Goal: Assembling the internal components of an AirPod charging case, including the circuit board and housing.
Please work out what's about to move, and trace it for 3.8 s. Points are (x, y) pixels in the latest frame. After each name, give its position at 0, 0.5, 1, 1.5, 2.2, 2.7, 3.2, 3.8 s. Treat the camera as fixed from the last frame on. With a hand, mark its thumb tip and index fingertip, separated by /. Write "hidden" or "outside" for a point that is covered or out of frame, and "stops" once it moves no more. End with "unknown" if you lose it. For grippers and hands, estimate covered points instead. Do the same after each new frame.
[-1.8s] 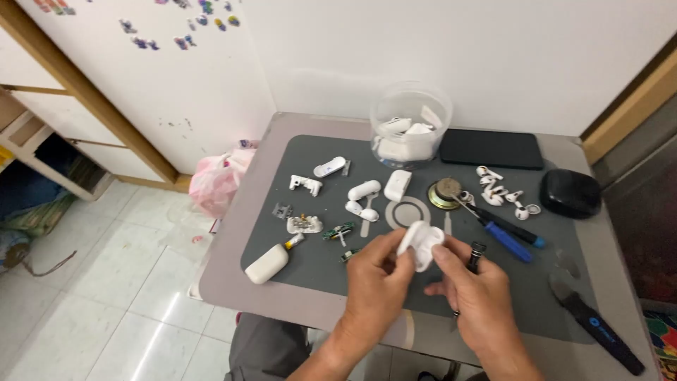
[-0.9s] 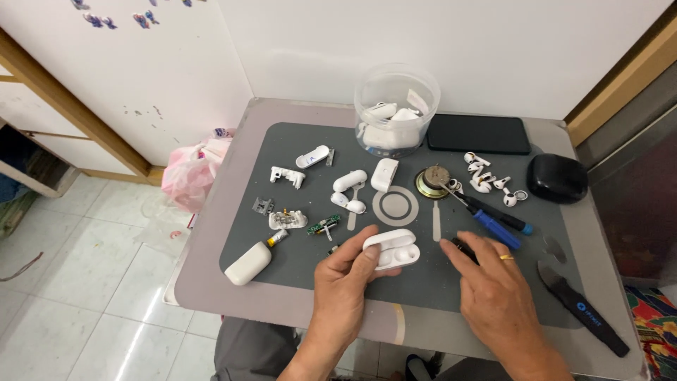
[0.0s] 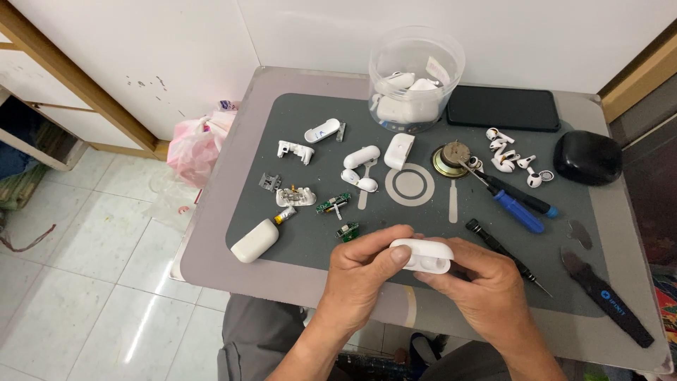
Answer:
white earbud charging case with hinged lid: (422, 255) (422, 256) (421, 256) (422, 253) (419, 241) (418, 219) (425, 226) (417, 249)
left hand: (406, 252)/(409, 230) (404, 248)/(409, 231) (401, 249)/(407, 233) (404, 249)/(405, 229) (412, 243)/(412, 231) (418, 233)/(399, 201) (417, 238)/(405, 225) (423, 268)/(407, 248)
right hand: (417, 275)/(417, 244) (420, 278)/(423, 245) (418, 277)/(420, 244) (422, 274)/(425, 260) (425, 259)/(435, 223) (435, 258)/(435, 236) (434, 240)/(441, 216) (455, 237)/(460, 223)

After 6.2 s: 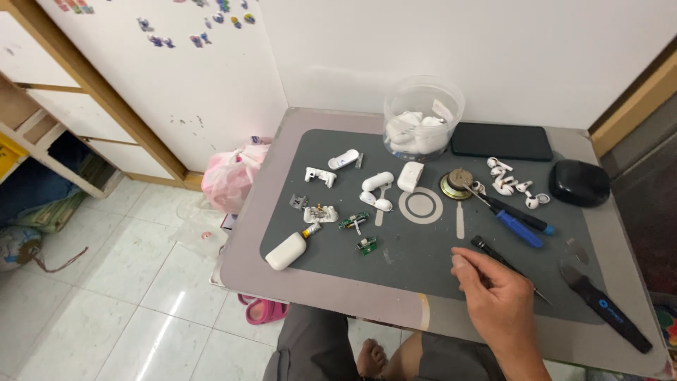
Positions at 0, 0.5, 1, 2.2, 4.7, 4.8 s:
white empty outer case shell: (286, 251) (286, 251) (286, 251) (424, 269) (440, 216) (440, 216)
right hand: (457, 263)/(453, 250) (457, 260)/(451, 248) (458, 256)/(452, 247) (429, 280)/(425, 255) unknown

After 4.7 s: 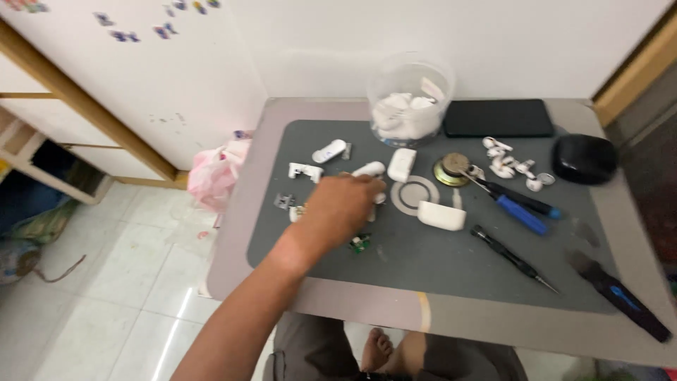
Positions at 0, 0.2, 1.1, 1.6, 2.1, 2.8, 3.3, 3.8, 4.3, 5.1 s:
white empty outer case shell: (441, 216) (441, 216) (459, 261) stops
white two-well earbud insert: (379, 198) hidden hidden (431, 270) stops
small silver and yellow battery: (304, 234) (304, 234) (304, 234) (304, 234) (309, 234) (352, 268) (379, 272) (381, 270) (398, 269) (425, 266)
left hand: (363, 206)/(378, 196) (368, 199)/(381, 201) (428, 271)/(424, 285) (312, 279)/(310, 267) (305, 243)/(301, 238) (335, 278)/(342, 264) (360, 276)/(370, 263) (364, 274)/(371, 260) (410, 276)/(414, 274) (302, 229)/(290, 200)

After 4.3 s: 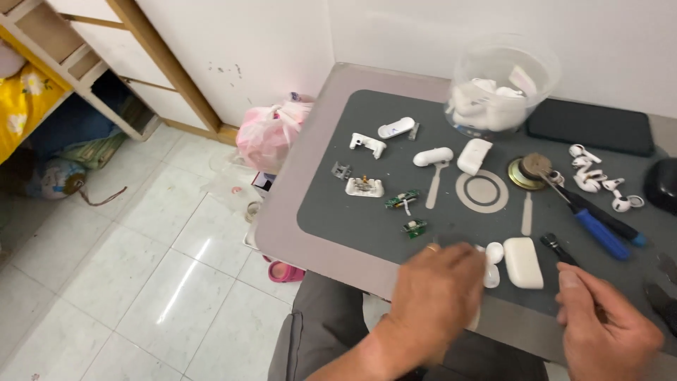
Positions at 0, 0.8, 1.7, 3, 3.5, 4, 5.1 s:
small silver and yellow battery: (453, 257) (481, 262) stops
white inner housing with metal parts: (365, 187) (364, 188) (365, 205) (358, 204) (351, 207) (346, 206) (498, 234)
left hand: (474, 266)/(478, 265) (360, 197)/(353, 166) (355, 211)/(361, 201) (348, 209)/(353, 193) (342, 209)/(344, 201) (339, 209)/(339, 198) (377, 235)/(377, 212)
right hand: (562, 274)/(564, 264) (567, 273)/(561, 261) (567, 271)/(563, 263) (569, 272)/(565, 263) (566, 270)/(564, 263) (566, 270)/(563, 262) (576, 275)/(569, 265)

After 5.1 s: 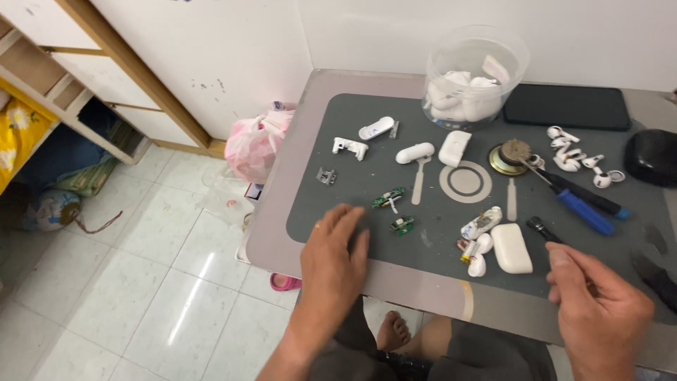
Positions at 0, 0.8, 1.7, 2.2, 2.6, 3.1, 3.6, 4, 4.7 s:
long green circuit board with battery: (388, 198) (361, 199) (353, 206) (350, 204) (346, 201) (342, 199) (333, 192) (339, 195) (349, 202)
small green circuit board: (402, 225) (402, 225) (402, 225) (402, 225) (396, 217) (394, 213) (365, 206) stops
left hand: (364, 233)/(362, 210) (356, 216)/(360, 197) (353, 219)/(350, 200) (350, 216)/(348, 195) (345, 214)/(340, 194) (343, 214)/(336, 191) (334, 208)/(326, 186) (340, 210)/(334, 188) (350, 211)/(346, 192)
right hand: (560, 253)/(553, 244) (555, 255)/(546, 246) (519, 257)/(530, 234) (498, 259)/(504, 251) (397, 225)/(399, 211) (386, 220)/(394, 204) (372, 206)/(371, 202) (379, 207)/(372, 202) (378, 210)/(372, 202)

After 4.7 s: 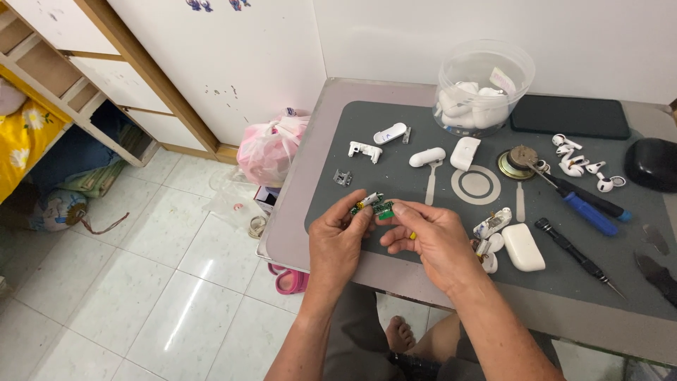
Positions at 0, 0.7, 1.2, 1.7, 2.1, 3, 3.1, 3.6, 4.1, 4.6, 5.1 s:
long green circuit board with battery: (366, 202) (375, 208) (375, 212) (365, 208) (358, 209) (339, 211) (339, 211) (339, 211) (347, 214) (421, 217) (417, 213)
small green circuit board: (384, 210) (378, 221) (378, 225) (385, 223) (392, 222) (365, 224) (357, 216) (317, 202) stops
left hand: (368, 210)/(363, 193) (373, 216)/(375, 200) (373, 219)/(376, 205) (368, 215)/(369, 201) (358, 213)/(351, 202) (371, 231)/(365, 210) (360, 224)/(356, 206) (319, 199)/(318, 191) (340, 225)/(344, 213) (407, 215)/(412, 211) (401, 210)/(409, 208)
right hand: (395, 209)/(387, 203) (380, 236)/(385, 218) (380, 235)/(388, 215) (384, 238)/(411, 202) (390, 237)/(416, 202) (421, 259)/(424, 241) (483, 277)/(485, 261) (544, 262)/(550, 251) (523, 259)/(535, 240) (530, 259)/(549, 237) (509, 222)/(483, 207)

